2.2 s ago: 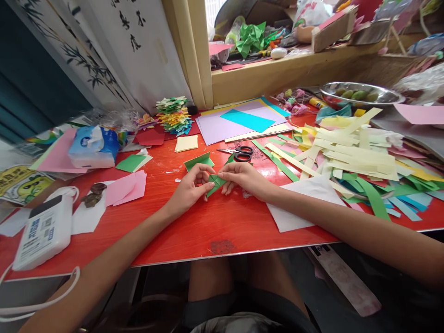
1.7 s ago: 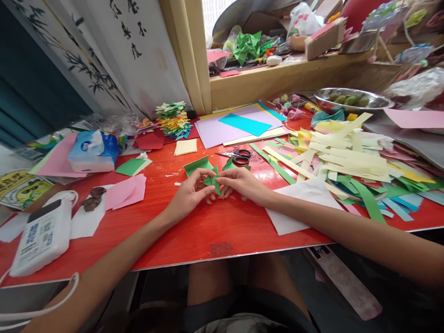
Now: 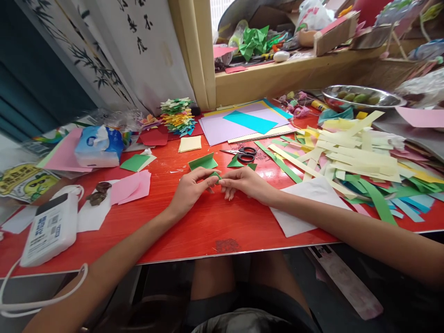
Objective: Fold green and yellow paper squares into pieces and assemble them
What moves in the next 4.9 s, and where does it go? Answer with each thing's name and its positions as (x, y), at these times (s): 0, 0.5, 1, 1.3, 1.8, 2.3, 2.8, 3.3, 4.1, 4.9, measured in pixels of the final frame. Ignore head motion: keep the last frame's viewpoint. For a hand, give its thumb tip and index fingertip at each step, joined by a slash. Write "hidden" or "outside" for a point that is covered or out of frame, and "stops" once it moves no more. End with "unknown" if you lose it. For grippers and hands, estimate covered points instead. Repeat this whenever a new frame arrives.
green paper square: (203, 162) (203, 162) (203, 162) (203, 162) (203, 162) (199, 167) (201, 167) (202, 166) (217, 178) (223, 184)
pale yellow creased paper square: hidden hidden hidden hidden hidden hidden hidden (203, 171) (199, 161) (199, 161)
left hand: (218, 178)/(221, 173) (218, 177)/(217, 182) (214, 174)/(211, 187) (217, 179)/(211, 187) (200, 168)/(209, 162) (192, 162)/(196, 153) (201, 174)/(204, 166) (196, 169)/(201, 169) (210, 175)/(214, 172) (207, 184)/(219, 176)
right hand: (219, 182)/(222, 190) (221, 179)/(225, 190) (222, 177)/(226, 188) (220, 185)/(225, 192) (224, 174)/(227, 185) (230, 160)/(238, 182) (228, 162)/(237, 183) (228, 164)/(236, 184) (227, 172)/(226, 181) (227, 167)/(223, 174)

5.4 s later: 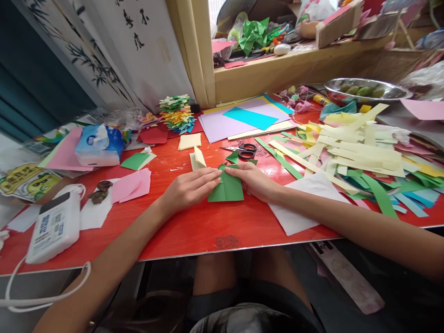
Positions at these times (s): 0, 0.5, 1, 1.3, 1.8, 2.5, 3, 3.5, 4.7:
green paper square: (226, 186) (226, 187) (227, 188) (228, 188) (226, 187) (231, 177) (224, 185) (222, 190) (221, 194)
left hand: (211, 190)/(222, 182) (212, 190)/(221, 185) (216, 189)/(222, 186) (217, 189)/(222, 185) (217, 179)/(219, 172) (218, 177)/(214, 183) (217, 177)/(215, 179) (214, 175)/(211, 180) (216, 179)/(214, 183)
right hand: (224, 170)/(225, 178) (223, 174)/(220, 177) (222, 177)/(222, 182) (221, 178)/(225, 182) (219, 182)/(221, 185) (225, 170)/(225, 175) (222, 175)/(223, 182) (222, 175)/(210, 170) (222, 183)/(214, 180)

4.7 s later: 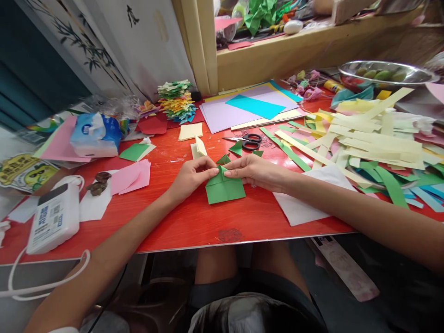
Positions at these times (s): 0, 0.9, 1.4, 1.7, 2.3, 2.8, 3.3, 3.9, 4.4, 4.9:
green paper square: (224, 186) (224, 187) (224, 190) (222, 190) (223, 152) (226, 163) (225, 167) (227, 170) (228, 171) (228, 174)
left hand: (219, 170)/(216, 174) (221, 171)/(217, 175) (220, 170)/(218, 176) (219, 168)/(216, 173) (207, 156)/(205, 158) (221, 168)/(219, 169) (221, 169)/(219, 172) (221, 171)/(220, 173) stops
right hand: (225, 174)/(216, 171) (222, 171)/(222, 178) (221, 172)/(223, 180) (220, 173)/(229, 183) (233, 152)/(227, 156) (234, 157)/(222, 157) (233, 160)/(221, 151) (229, 161)/(217, 156) (230, 157)/(219, 153) (228, 163)/(219, 162)

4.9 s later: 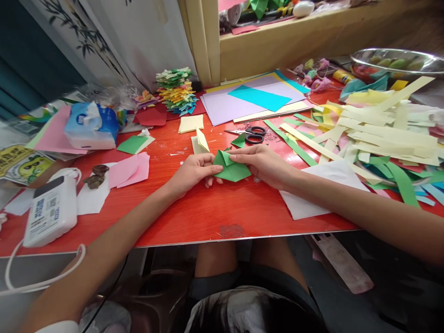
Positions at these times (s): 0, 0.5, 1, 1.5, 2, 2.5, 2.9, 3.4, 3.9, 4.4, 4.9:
green paper square: (230, 167) (230, 169) (230, 176) (229, 176) (223, 156) (230, 149) (230, 148) (228, 154) stops
left hand: (225, 167)/(224, 170) (226, 166)/(221, 170) (223, 163)/(219, 171) (222, 163)/(217, 171) (212, 152)/(210, 157) (223, 161)/(216, 165) (222, 162)/(217, 162) (221, 160)/(221, 155) (221, 162)/(221, 157) stops
right hand: (230, 156)/(221, 155) (229, 159)/(221, 158) (228, 166)/(220, 165) (229, 165)/(228, 170) (234, 143)/(233, 156) (229, 157)/(225, 161) (227, 160)/(224, 161) (227, 166)/(226, 169) (227, 168)/(228, 171) (228, 169)/(224, 170) (226, 166)/(223, 169)

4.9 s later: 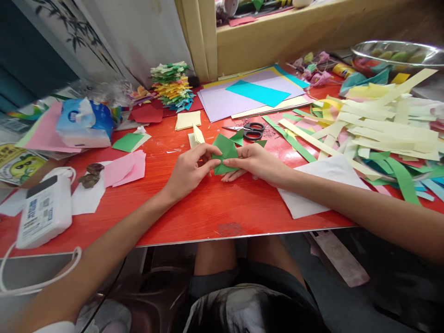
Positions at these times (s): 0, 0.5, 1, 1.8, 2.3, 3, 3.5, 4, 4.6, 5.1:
green paper square: (225, 154) (225, 154) (224, 155) (225, 152) (226, 145) (220, 152) (223, 159) (225, 160) stops
left hand: (220, 161)/(221, 156) (214, 151)/(216, 144) (217, 154)/(212, 160) (226, 163)/(215, 169) (225, 165)/(216, 172) (216, 152)/(212, 161) (216, 154)/(213, 156) (211, 152)/(216, 147) (220, 158)/(219, 156) (216, 156)/(221, 148)
right hand: (223, 163)/(220, 166) (225, 163)/(223, 168) (225, 164)/(224, 169) (226, 159)/(223, 163) (226, 152)/(225, 160) (226, 152)/(229, 162) (228, 151)/(227, 157) (234, 147)/(222, 142) (230, 145)/(222, 152) (228, 148)/(226, 160)

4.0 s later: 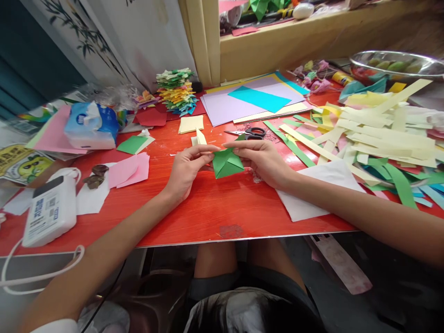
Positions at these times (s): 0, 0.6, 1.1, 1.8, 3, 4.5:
green paper square: (227, 164) (229, 168) (227, 166) (233, 171) (229, 178) (234, 173)
left hand: (214, 156)/(219, 151) (222, 162)/(221, 160) (219, 160)/(224, 152) (223, 165)/(229, 158) (228, 164)/(216, 175) (228, 167)/(223, 173)
right hand: (236, 151)/(225, 146) (232, 149)/(225, 156) (231, 152)/(228, 163) (231, 154)/(229, 164) (227, 158)/(230, 171) (230, 153)/(234, 165)

